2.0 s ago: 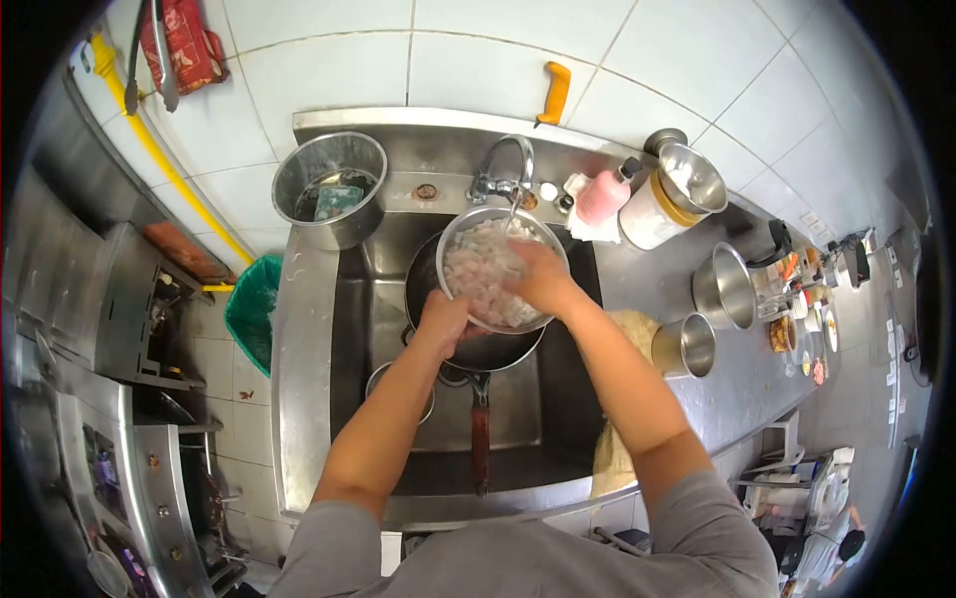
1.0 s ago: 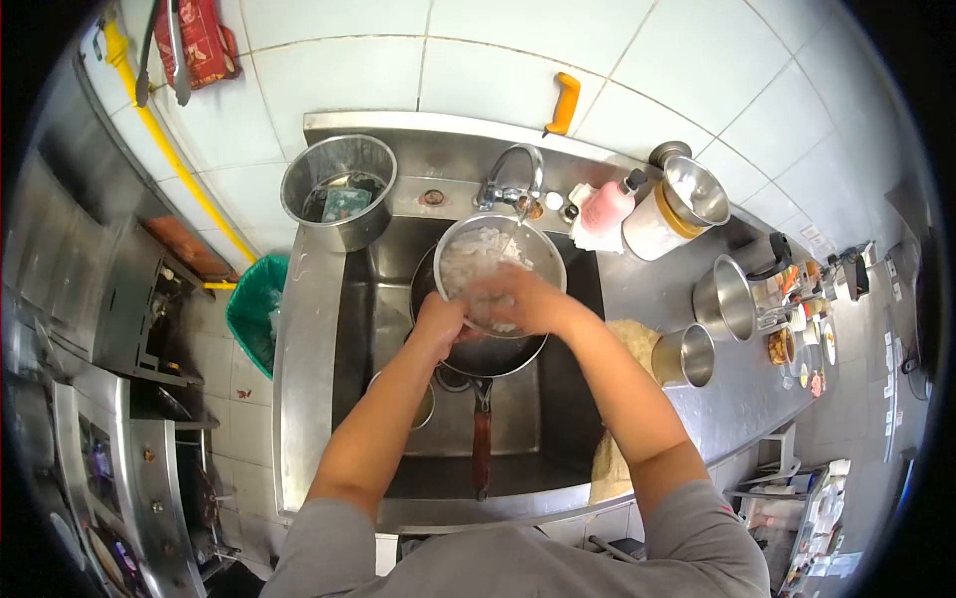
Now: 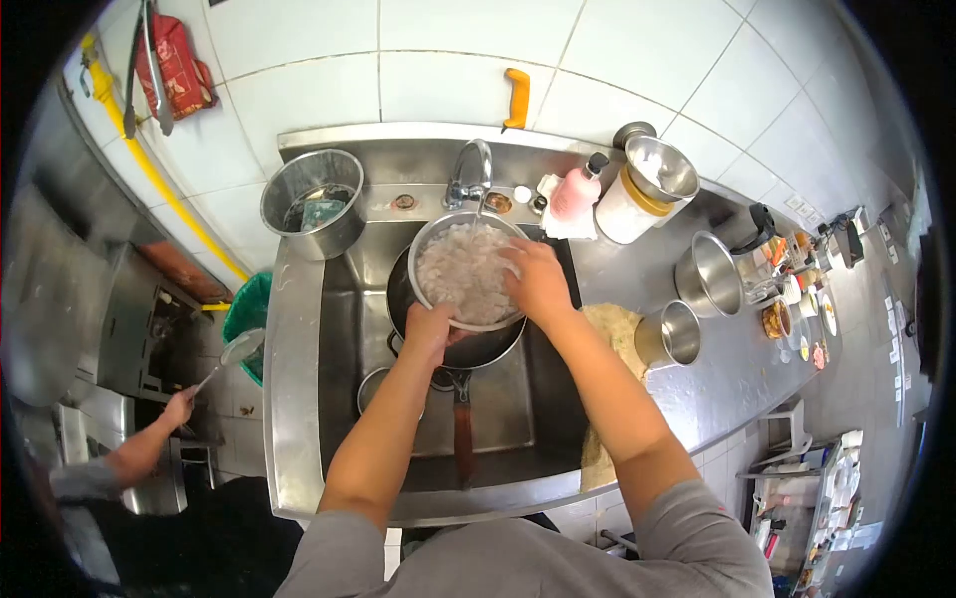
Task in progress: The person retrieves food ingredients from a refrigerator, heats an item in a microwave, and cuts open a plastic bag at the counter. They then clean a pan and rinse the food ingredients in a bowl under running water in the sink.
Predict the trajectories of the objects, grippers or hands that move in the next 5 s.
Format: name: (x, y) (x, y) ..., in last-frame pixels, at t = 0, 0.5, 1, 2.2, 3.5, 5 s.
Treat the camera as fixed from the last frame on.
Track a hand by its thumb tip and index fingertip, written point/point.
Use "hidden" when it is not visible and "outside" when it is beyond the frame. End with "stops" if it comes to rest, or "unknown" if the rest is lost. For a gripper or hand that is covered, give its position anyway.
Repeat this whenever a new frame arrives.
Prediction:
steel bowl of raw meat pieces: (471, 271) (472, 278) (543, 333) (641, 320) (607, 345) (576, 305)
black frying pan with wooden handle: (456, 321) (456, 321) (456, 321) (488, 376) (454, 299) (592, 497)
left hand: (454, 304)/(457, 296) (449, 320)/(451, 313) (456, 380)/(441, 374) (407, 528)/(397, 518) (368, 433)/(358, 410) outside
right hand: (508, 273)/(503, 252) (514, 358)/(487, 368) (569, 376)/(551, 362) (654, 373)/(635, 354) (631, 395)/(611, 382) (587, 344)/(567, 331)

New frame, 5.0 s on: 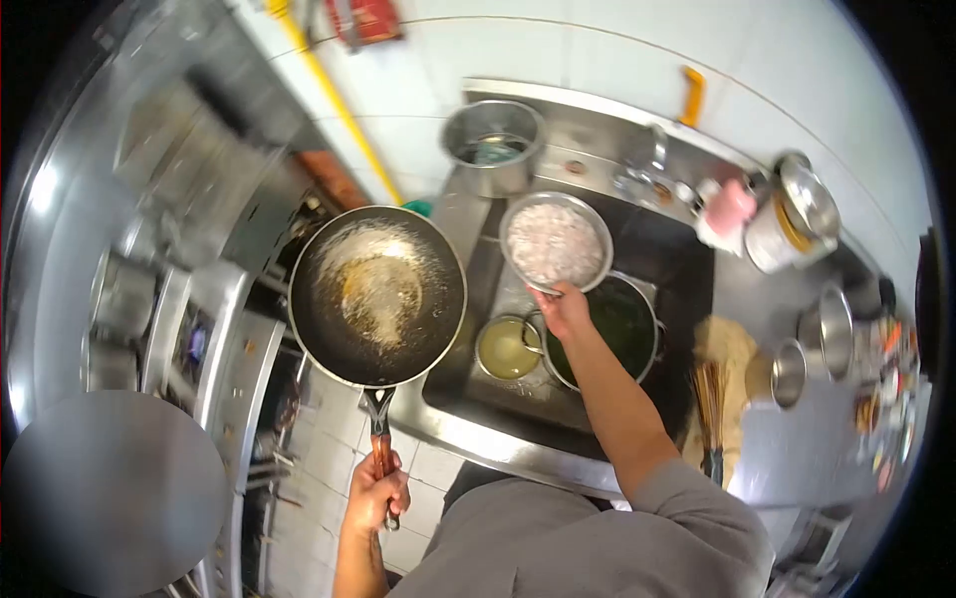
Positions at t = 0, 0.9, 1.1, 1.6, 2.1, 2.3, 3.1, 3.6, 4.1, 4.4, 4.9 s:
steel bowl of raw meat pieces: (556, 244) (688, 295) (683, 299) (654, 336) (588, 320) (559, 309) (536, 271) (543, 279) stops
black frying pan with wooden handle: (378, 296) (568, 329) (595, 338) (580, 337) (610, 355) stops
curved chrome faucet spout: (656, 145) (656, 145) (656, 145) (656, 145) (656, 145) (656, 145) (656, 145) (656, 145) (601, 117) stops
left hand: (404, 475)/(397, 461) (475, 457)/(475, 447) (509, 446)/(498, 449) (525, 288)/(553, 316) (503, 304)/(532, 330) (477, 318)/(513, 337) (517, 291)/(519, 291) (552, 251)/(550, 244) (576, 113)/(602, 127) (569, 146)/(577, 162) (582, 146)/(592, 160)
right hand: (555, 279)/(549, 268) (688, 349)/(676, 331) (685, 356)/(672, 340) (648, 394)/(642, 372) (585, 376)/(577, 358) (562, 365)/(555, 348) (691, 473)/(728, 474) (684, 473)/(719, 467) (696, 423)/(725, 412) (571, 230)/(573, 214) (570, 177)/(581, 158)

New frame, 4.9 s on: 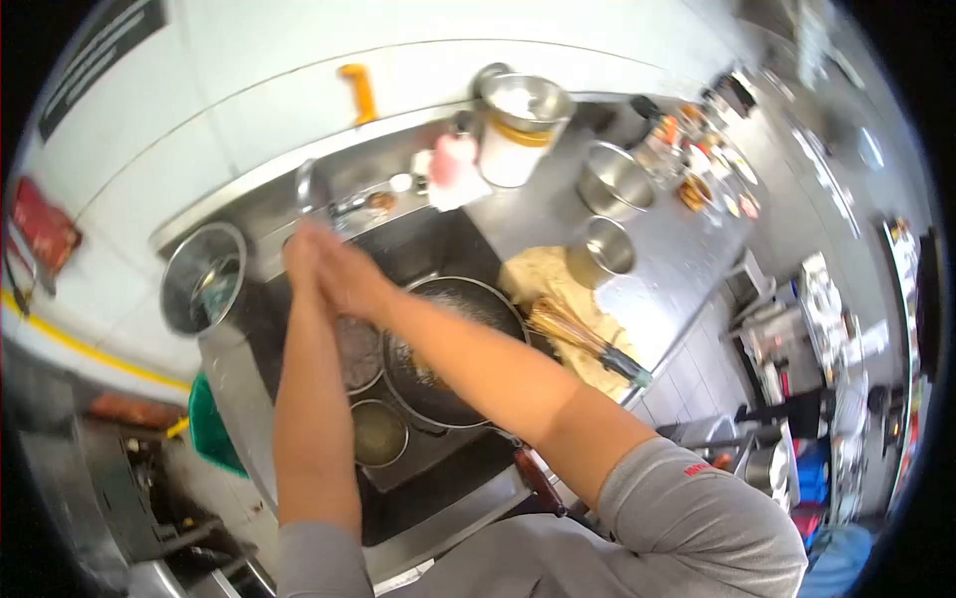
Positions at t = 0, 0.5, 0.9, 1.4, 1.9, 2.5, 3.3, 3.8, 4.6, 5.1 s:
cylindrical steel container: (600, 251) (600, 251) (600, 251) (599, 215) (305, 240) (322, 267) (296, 279) (303, 280) (305, 276) (346, 287)
bamboo wok brush: (587, 339) (575, 336) (598, 319) stops
left hand: (299, 216)/(315, 222) (354, 440)/(335, 428) (384, 496)/(369, 488) (376, 455)/(361, 445) (275, 256)/(243, 224) (302, 297)/(263, 277) (291, 306)/(242, 307) (297, 307)/(249, 307) (296, 308)/(251, 308) (328, 314)/(294, 288)
right hand: (313, 258)/(309, 231) (614, 376)/(622, 341) (628, 356)/(640, 327) (573, 248)/(583, 240) (338, 285)/(309, 265) (310, 246)/(320, 231) (300, 249)/(308, 244) (310, 253)/(318, 250) (311, 253)/(315, 243) (303, 262)/(297, 239)

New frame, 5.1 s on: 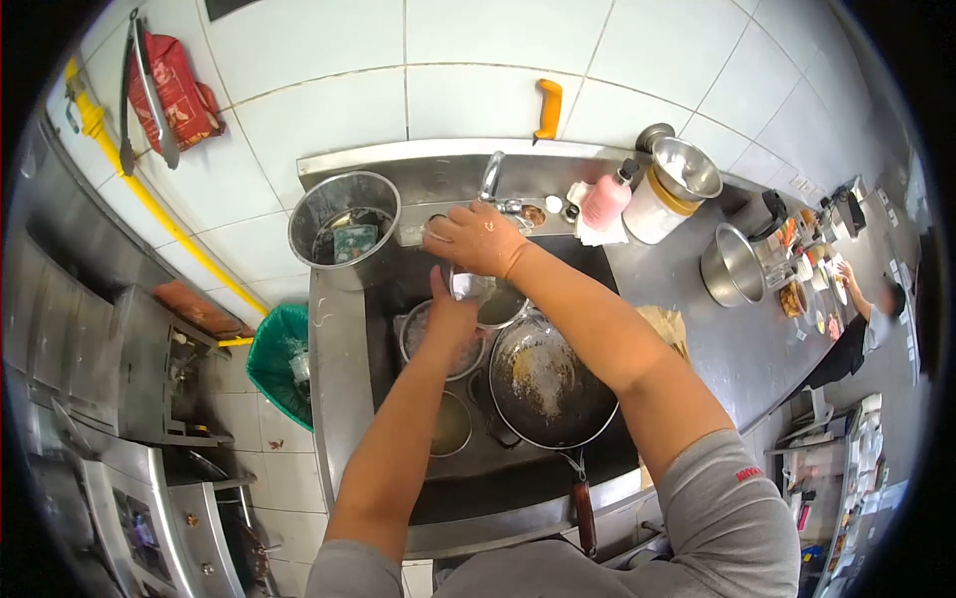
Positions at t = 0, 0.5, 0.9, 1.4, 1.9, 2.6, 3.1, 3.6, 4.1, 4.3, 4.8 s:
cylindrical steel container: (485, 281) (495, 255) (476, 242) (459, 268) (463, 273) (467, 284) (460, 412) (516, 472) (684, 329) (706, 301) hidden
left hand: (468, 300)/(440, 264) (472, 252)/(464, 256) (469, 261)/(472, 270) (443, 291)/(411, 275) (448, 300)/(407, 286) (458, 303)/(464, 293) (440, 437)/(440, 431) (500, 508)/(484, 494) outside outside outside
right hand: (463, 243)/(464, 220) (506, 288)/(499, 297) (491, 271)/(477, 274) (474, 262)/(488, 269) (490, 258)/(497, 268) (473, 335)/(457, 335) (523, 457)/(529, 409) (543, 468)/(536, 450) (691, 343)/(679, 353) (719, 308)/(710, 321) (632, 413)/(635, 383)

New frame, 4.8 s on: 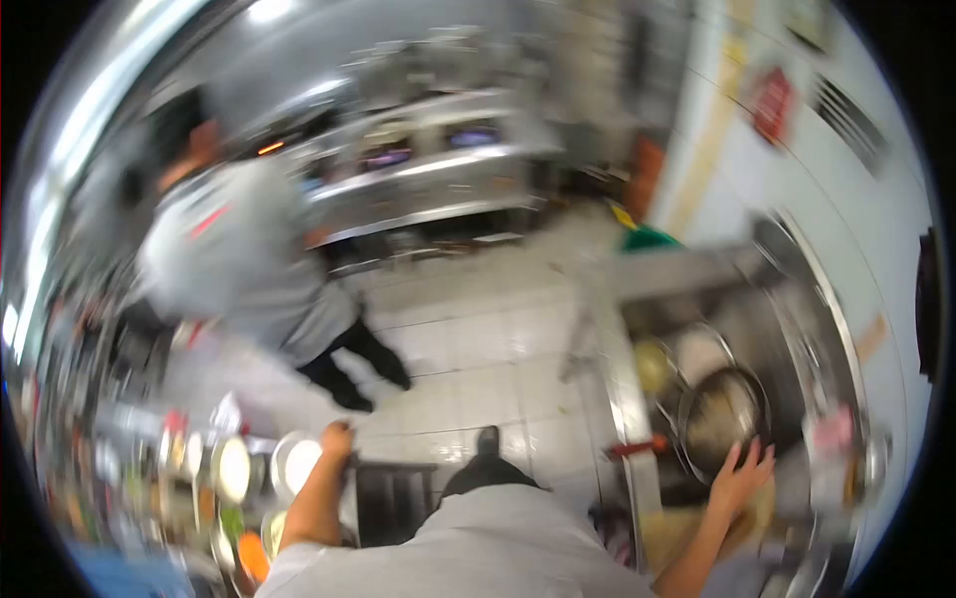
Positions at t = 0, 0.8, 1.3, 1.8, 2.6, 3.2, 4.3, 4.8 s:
left hand: (352, 427)/(347, 425) (375, 490)/(369, 483) (362, 504)/(362, 501) stops
right hand: (739, 445)/(760, 437) (615, 474)/(610, 408) (589, 398)/(594, 358) (578, 399)/(589, 373) (578, 397)/(589, 362) (572, 398)/(590, 350) (577, 417)/(590, 387) (577, 418)/(592, 387)

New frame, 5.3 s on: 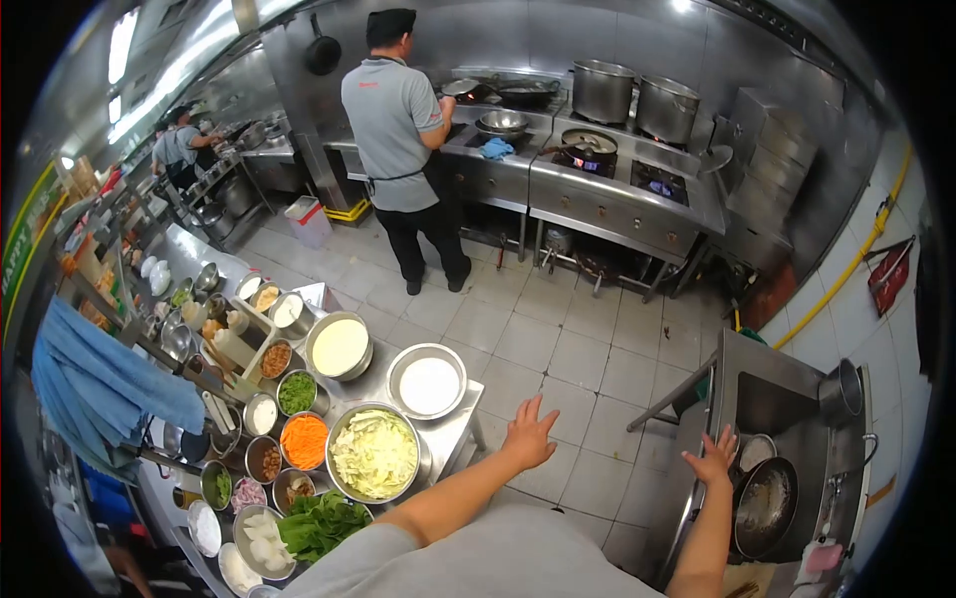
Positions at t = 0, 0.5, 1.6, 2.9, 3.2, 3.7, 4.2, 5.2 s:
steel bowl of raw meat pieces: (757, 451) (757, 451) (760, 467) (768, 467) (750, 470) (764, 467) (760, 468) (758, 475)
left hand: (554, 443)/(555, 409) (627, 435)/(631, 412) (751, 470)/(757, 471) (768, 474)/(770, 476) (760, 474)/(761, 476) (773, 462)/(775, 464) (757, 466)/(761, 465) (767, 482)/(777, 477)
right hand: (686, 453)/(704, 435) (694, 456)/(711, 441) (723, 559)/(733, 576) stops

